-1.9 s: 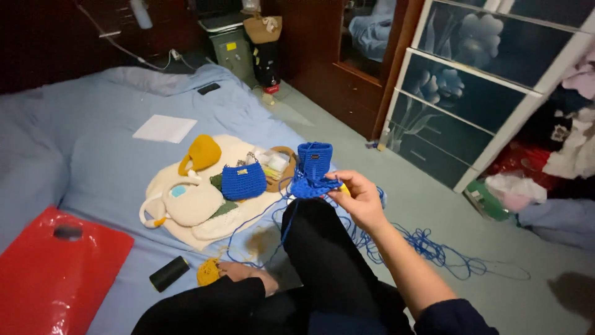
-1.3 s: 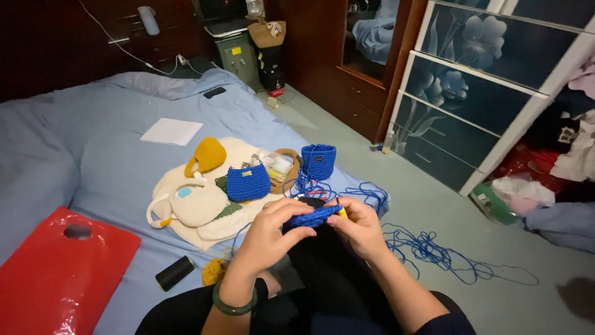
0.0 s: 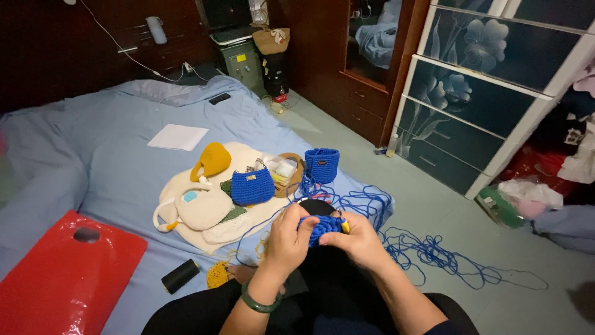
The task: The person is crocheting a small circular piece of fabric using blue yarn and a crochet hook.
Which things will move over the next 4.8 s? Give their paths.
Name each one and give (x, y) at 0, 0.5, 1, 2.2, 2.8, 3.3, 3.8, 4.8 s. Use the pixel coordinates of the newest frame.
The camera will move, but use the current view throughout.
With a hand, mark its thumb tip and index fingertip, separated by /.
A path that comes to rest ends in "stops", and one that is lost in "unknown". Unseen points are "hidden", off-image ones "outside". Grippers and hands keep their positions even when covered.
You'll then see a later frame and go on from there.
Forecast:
small round blue crochet piece: (321, 228) (316, 237) (331, 226) (331, 253) (332, 258) (333, 258) (332, 247) (326, 248)
yellow-handled crochet hook: (345, 225) (341, 225) (357, 220) (358, 247) (357, 242) (360, 244) (359, 237) (356, 240)
left hand: (316, 215)/(308, 223) (314, 210)/(306, 228) (312, 220)/(321, 228) (341, 258)/(341, 207) (332, 237)/(335, 204) (335, 236)/(334, 203) (338, 233)/(332, 199) (330, 231)/(329, 199)
right hand: (315, 240)/(324, 232) (334, 232)/(330, 216) (355, 225)/(350, 208) (361, 252)/(347, 237) (361, 245)/(345, 234) (349, 255)/(355, 256) (350, 245)/(350, 239) (359, 243)/(347, 233)

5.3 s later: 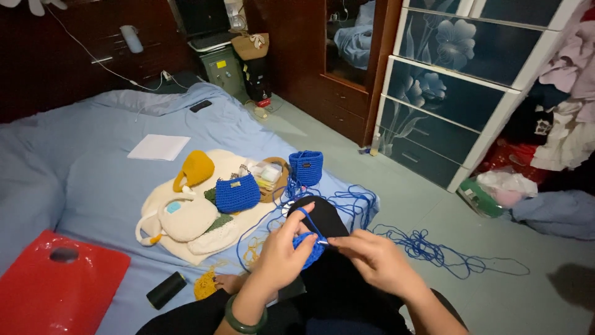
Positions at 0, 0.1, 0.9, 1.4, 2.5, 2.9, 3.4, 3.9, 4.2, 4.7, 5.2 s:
small round blue crochet piece: (310, 249) (310, 240) (316, 250) (319, 249) (317, 252) (332, 261) (325, 259) (324, 245) (328, 234) (325, 244) (327, 252)
yellow-handled crochet hook: (333, 243) (334, 237) (349, 239) (350, 245) (356, 248) (371, 260) (358, 253) (349, 245) (344, 240) (359, 244) (347, 244)
left hand: (313, 235)/(313, 205) (315, 233)/(315, 203) (318, 236)/(314, 204) (323, 239)/(331, 218) (323, 261)/(329, 239) (337, 270)/(340, 253) (332, 256)/(329, 248) (327, 238)/(325, 242) (334, 243)/(326, 236) (322, 239)/(330, 230) (330, 248)/(334, 227)
right hand: (347, 254)/(330, 241) (344, 249)/(329, 235) (354, 239)/(334, 230) (353, 250)/(340, 235) (366, 251)/(357, 248) (375, 260)/(358, 249) (363, 257)/(347, 243) (357, 255)/(342, 241) (347, 248)/(338, 236) (364, 245)/(341, 235) (352, 253)/(337, 231)

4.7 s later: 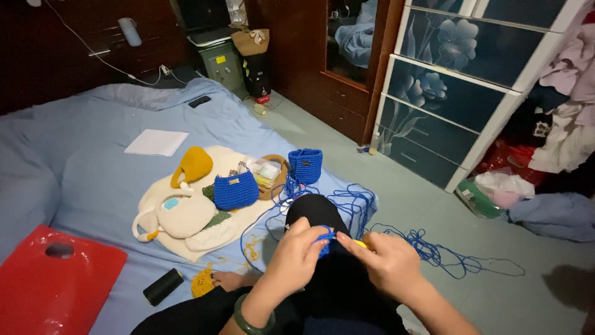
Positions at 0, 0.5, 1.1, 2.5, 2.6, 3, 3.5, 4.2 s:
small round blue crochet piece: (324, 243) (327, 251) (323, 258) (327, 270) (327, 270) (337, 249) (335, 252) (340, 263)
yellow-handled crochet hook: (359, 244) (346, 243) (355, 242) (366, 257) (362, 257) (350, 239) (362, 251) (357, 248)
left hand: (321, 239)/(330, 229) (329, 247)/(334, 226) (325, 255)/(333, 241) (334, 250)/(324, 265) (334, 250)/(323, 263) (344, 248)/(337, 243) (331, 250)/(333, 251) (342, 263)/(346, 257)
right hand: (364, 245)/(341, 234) (352, 252)/(337, 231) (364, 247)/(356, 242) (374, 260)/(347, 253) (371, 259)/(346, 251) (355, 249)/(346, 234) (372, 260)/(349, 247) (363, 255)/(348, 236)

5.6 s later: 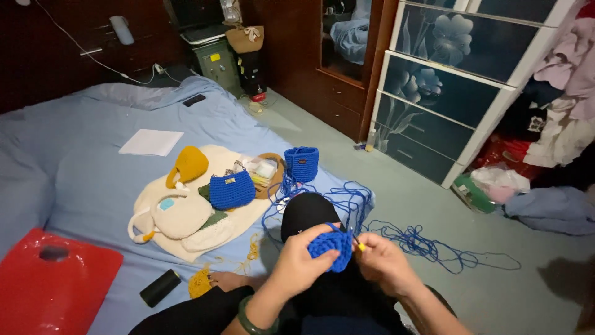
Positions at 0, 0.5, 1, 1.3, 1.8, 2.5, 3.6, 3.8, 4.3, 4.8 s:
small round blue crochet piece: (332, 250) (333, 249) (331, 249) (330, 249) (321, 241) (304, 220) (312, 213) (307, 217) (285, 230) (282, 233)
yellow-handled crochet hook: (361, 247) (359, 249) (352, 246) (353, 258) (347, 263) (326, 236) (329, 239) (327, 242) (304, 256) (305, 257)
left hand: (335, 253)/(338, 230) (318, 222)/(316, 244) (318, 223)/(309, 246) (319, 223)/(310, 246) (310, 216)/(306, 236) (289, 205)/(288, 217) (307, 240)/(311, 238) (302, 239)/(302, 230) (275, 231)/(279, 234) (271, 228)/(275, 233)
right hand: (359, 252)/(358, 254) (345, 263)/(341, 259) (344, 243)/(349, 251) (348, 239)/(342, 251) (336, 225)/(335, 240) (311, 223)/(314, 223) (314, 228)/(322, 225) (311, 231)/(319, 229) (281, 251)/(290, 249) (280, 262)/(289, 253)

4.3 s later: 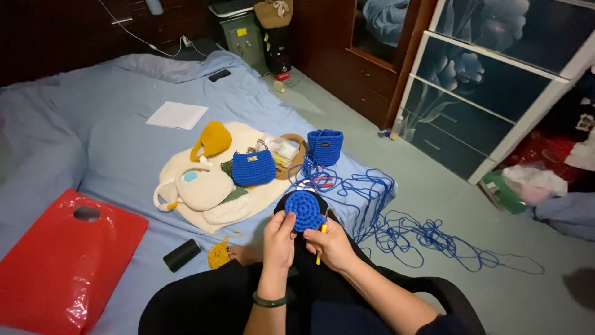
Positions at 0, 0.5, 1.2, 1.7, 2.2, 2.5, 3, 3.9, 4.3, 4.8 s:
small round blue crochet piece: (304, 211) (302, 214) (308, 217) (311, 216) (310, 217) (310, 228) (312, 230) (331, 214) (333, 197) (331, 200)
yellow-handled crochet hook: (322, 239) (322, 240) (332, 233) (337, 231) (338, 232) (337, 229) (342, 233) (355, 220) stops
left hand: (294, 212)/(297, 215) (291, 208)/(295, 213) (297, 222)/(294, 216) (315, 228)/(314, 219) (312, 226)/(313, 225) (307, 224)/(308, 216) (308, 224)/(310, 219) (331, 246)/(334, 246) (336, 250)/(342, 259) (340, 249)/(344, 259)
right hand: (299, 232)/(309, 230) (297, 242)/(307, 234) (322, 227)/(324, 222) (325, 221)/(333, 224) (324, 226)/(331, 228) (324, 234)/(334, 234) (333, 233)/(336, 236) (350, 214)/(343, 213) (345, 207)/(344, 202) (344, 210)/(348, 212)

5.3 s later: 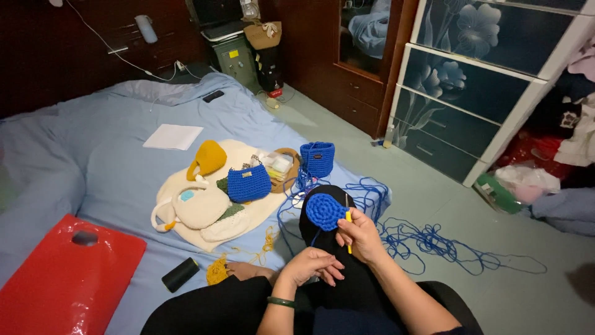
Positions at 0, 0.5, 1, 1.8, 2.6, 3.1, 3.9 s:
small round blue crochet piece: (325, 211) (319, 219) (321, 220) (262, 288) stops
yellow-handled crochet hook: (349, 225) (343, 228) (345, 226) (278, 299) (278, 304) stops
left hand: (336, 259)/(342, 269) (332, 262)/(338, 272) (334, 261)/(340, 271) (288, 296)/(284, 290) (297, 269)/(286, 282) stops
right hand: (337, 220)/(343, 222) (332, 225)/(336, 225) (334, 227)/(336, 227) (281, 299)/(276, 293) (281, 305)/(282, 301) stops

